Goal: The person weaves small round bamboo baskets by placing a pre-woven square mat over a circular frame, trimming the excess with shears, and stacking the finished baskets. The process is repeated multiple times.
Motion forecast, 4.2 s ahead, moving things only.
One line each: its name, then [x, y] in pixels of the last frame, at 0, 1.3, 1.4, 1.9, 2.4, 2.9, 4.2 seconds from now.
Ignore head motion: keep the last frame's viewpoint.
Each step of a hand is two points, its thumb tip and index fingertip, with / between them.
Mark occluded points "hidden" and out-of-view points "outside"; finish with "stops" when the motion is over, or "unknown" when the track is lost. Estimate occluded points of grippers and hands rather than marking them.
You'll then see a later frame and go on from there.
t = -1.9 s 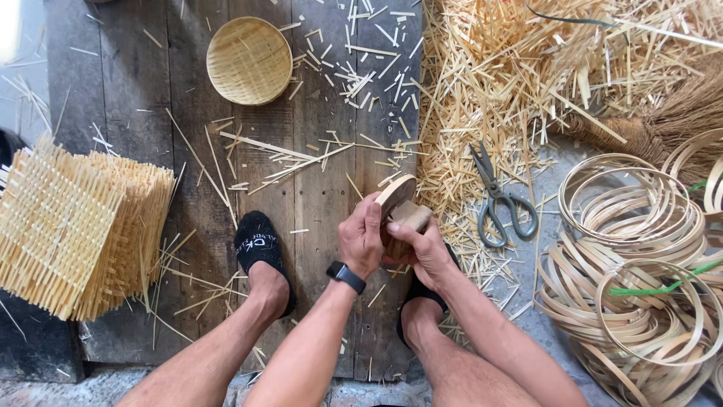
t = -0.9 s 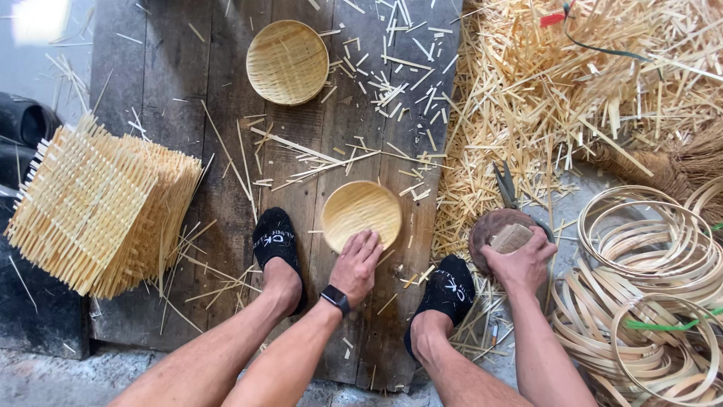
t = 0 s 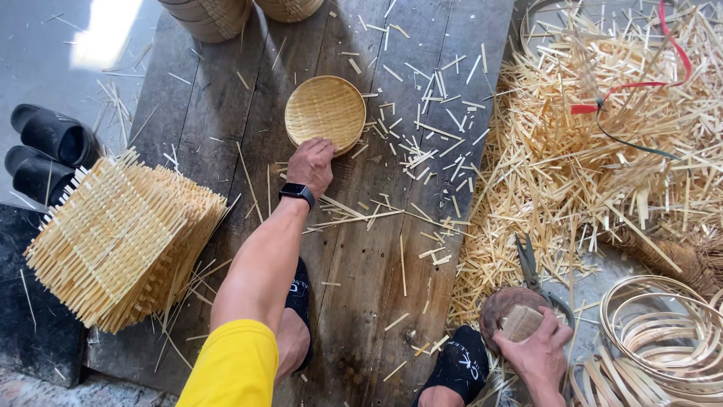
round wooden mold with block handle: [516, 320] [410, 285] [409, 280] [403, 277] hidden hidden hidden
woven bamboo mat / basket body: [107, 235] [107, 235] [89, 243] [90, 183] [414, 299] [409, 285] [438, 313]
left hand: [327, 155]/[333, 147] [244, 239]/[202, 201] [171, 262]/[97, 209] [91, 246]/[89, 245] [391, 332]/[383, 292] [369, 274]/[358, 260] [473, 370]/[464, 321]
right hand: [497, 334]/[548, 308] [442, 316]/[435, 318] [441, 320]/[435, 320] [451, 311]/[437, 309] [447, 308]/[450, 293] [448, 293]/[452, 284] outside

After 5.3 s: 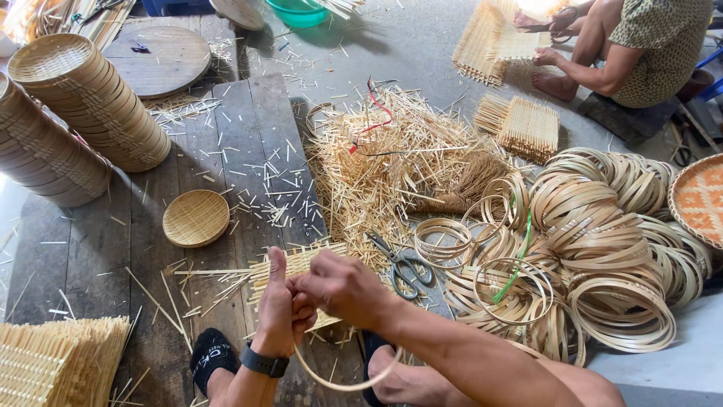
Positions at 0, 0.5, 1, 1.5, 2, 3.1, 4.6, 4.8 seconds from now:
thin bamboo hoop: [348, 339] [310, 284] [310, 302] [309, 287] [309, 293] [310, 296] [303, 293] [307, 298]
left hand: [274, 252]/[299, 291] [253, 254]/[262, 269] [276, 261]/[264, 275] [273, 283]/[269, 276] [278, 298]/[274, 296] [277, 303]/[272, 299] [291, 263]/[291, 267] [294, 264]/[294, 274]
right hand: [302, 290]/[306, 284] [342, 234]/[333, 254] [328, 250]/[349, 269] [339, 266]/[338, 263] [338, 279]/[337, 272] [338, 282]/[340, 275] [299, 262]/[297, 261] [305, 261]/[305, 267]

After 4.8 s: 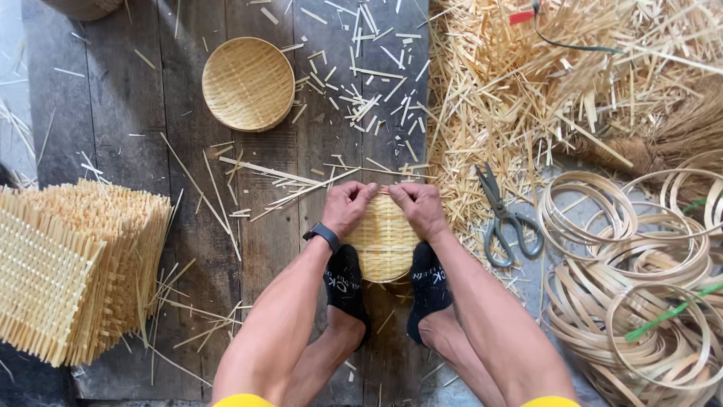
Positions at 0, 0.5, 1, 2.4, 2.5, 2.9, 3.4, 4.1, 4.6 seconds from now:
round wooden mold with block handle: hidden [400, 238] [390, 251] [399, 247] stops
woven bamboo mat / basket body: [383, 237] [405, 221] [397, 257] [402, 249] stops
large metal shears: [503, 215] [503, 215] [502, 225] [447, 233] [455, 235] [446, 233] [453, 240] [450, 232] [446, 230]
left hand: [375, 185]/[372, 194] [394, 226]/[382, 202] [390, 276]/[370, 251] [415, 273]/[411, 228] [408, 276]/[411, 231] [407, 282]/[416, 235] [414, 267]/[389, 218] [407, 275]/[410, 220] [395, 280]/[423, 237]
right hand: [391, 189]/[389, 193] [554, 213]/[565, 211] [500, 260]/[523, 237] [462, 243]/[476, 236] [473, 240]/[481, 236] [459, 240]/[472, 234] [469, 251]/[478, 241] [459, 244]/[478, 233] [456, 245]/[473, 228]

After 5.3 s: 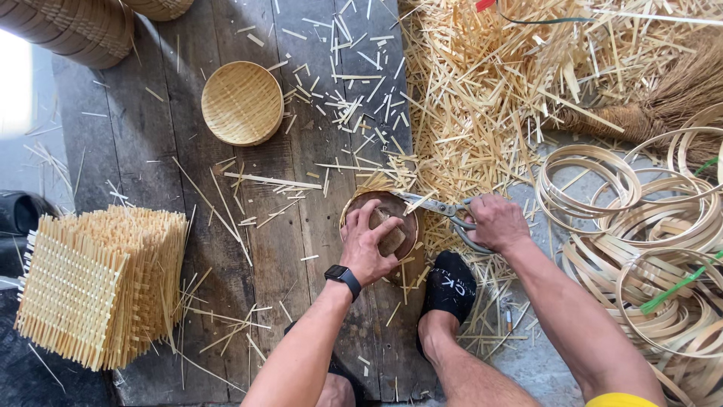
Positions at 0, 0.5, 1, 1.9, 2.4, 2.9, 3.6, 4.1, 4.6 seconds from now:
round wooden mold with block handle: [381, 227] [380, 229] [378, 229] [381, 234] [381, 230] [383, 236] [387, 239] [384, 251] [387, 247]
woven bamboo mat / basket body: [380, 226] [379, 228] [378, 229] [381, 234] [381, 230] [384, 234] [388, 238] [384, 250] [387, 249]
large metal shears: [450, 211] [443, 211] [443, 211] [480, 211] [506, 157] [472, 184] [465, 199] stops
left hand: [394, 260]/[400, 225] [402, 249]/[364, 201] [393, 255]/[388, 206] [383, 264]/[402, 223] [389, 259]/[395, 212] [371, 199]/[363, 192] [394, 203]/[388, 197] [357, 237]/[350, 233] [355, 242]/[353, 240]
right hand: [464, 217]/[477, 209] [458, 219]/[471, 213] [453, 222]/[471, 209] [478, 233]/[496, 231] [504, 169]/[531, 168] [472, 215]/[493, 192] [418, 229]/[426, 232] [442, 221]/[447, 216] [422, 251]/[420, 254]

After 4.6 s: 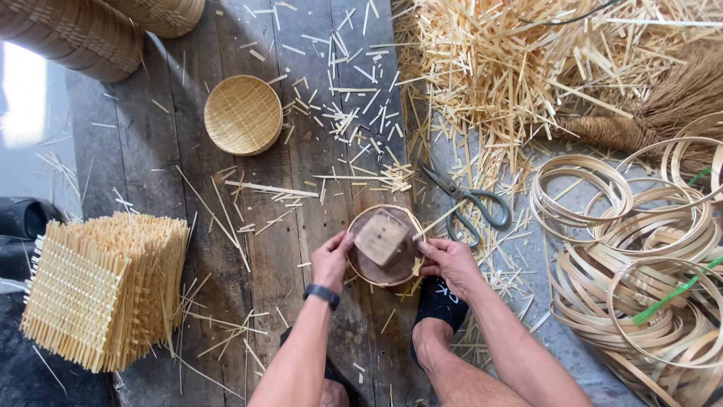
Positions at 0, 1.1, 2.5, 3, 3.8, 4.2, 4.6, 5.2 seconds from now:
round wooden mold with block handle: [384, 243] [397, 236] [428, 265] [387, 239] [380, 244] stops
woven bamboo mat / basket body: [384, 245] [387, 216] [238, 105] [239, 100] [235, 103] stops
left hand: [352, 238]/[351, 236] [363, 223]/[368, 223] [257, 147]/[262, 135] [225, 128]/[211, 116] [216, 119]/[215, 115] [220, 124]/[211, 111] stops
right hand: [418, 247]/[416, 250] [404, 247]/[410, 227] [450, 266]/[431, 248] [372, 273]/[378, 218] [282, 89]/[289, 83] stops

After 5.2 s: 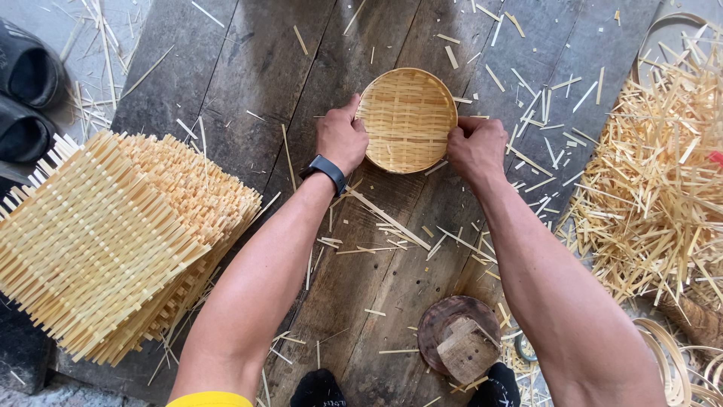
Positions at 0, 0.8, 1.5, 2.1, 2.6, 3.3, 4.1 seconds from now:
round wooden mold with block handle: [460, 339] [460, 339] [450, 348] [463, 324] [463, 311] [458, 311] hidden
square woven bamboo mat: [90, 246] [90, 246] [90, 246] [79, 255] [145, 240] [154, 221] [468, 343]
left hand: [358, 119]/[355, 91] [396, 177]/[377, 141] [424, 313]/[421, 300] [188, 315]/[84, 265] [233, 312]/[203, 270] [175, 347]/[174, 322] [423, 322]/[414, 300]
right hand: [460, 132]/[452, 123] outside/[512, 349] [506, 349]/[478, 337] [477, 370]/[461, 367] [488, 356]/[472, 350] [514, 353]/[491, 341] [503, 353]/[506, 335]

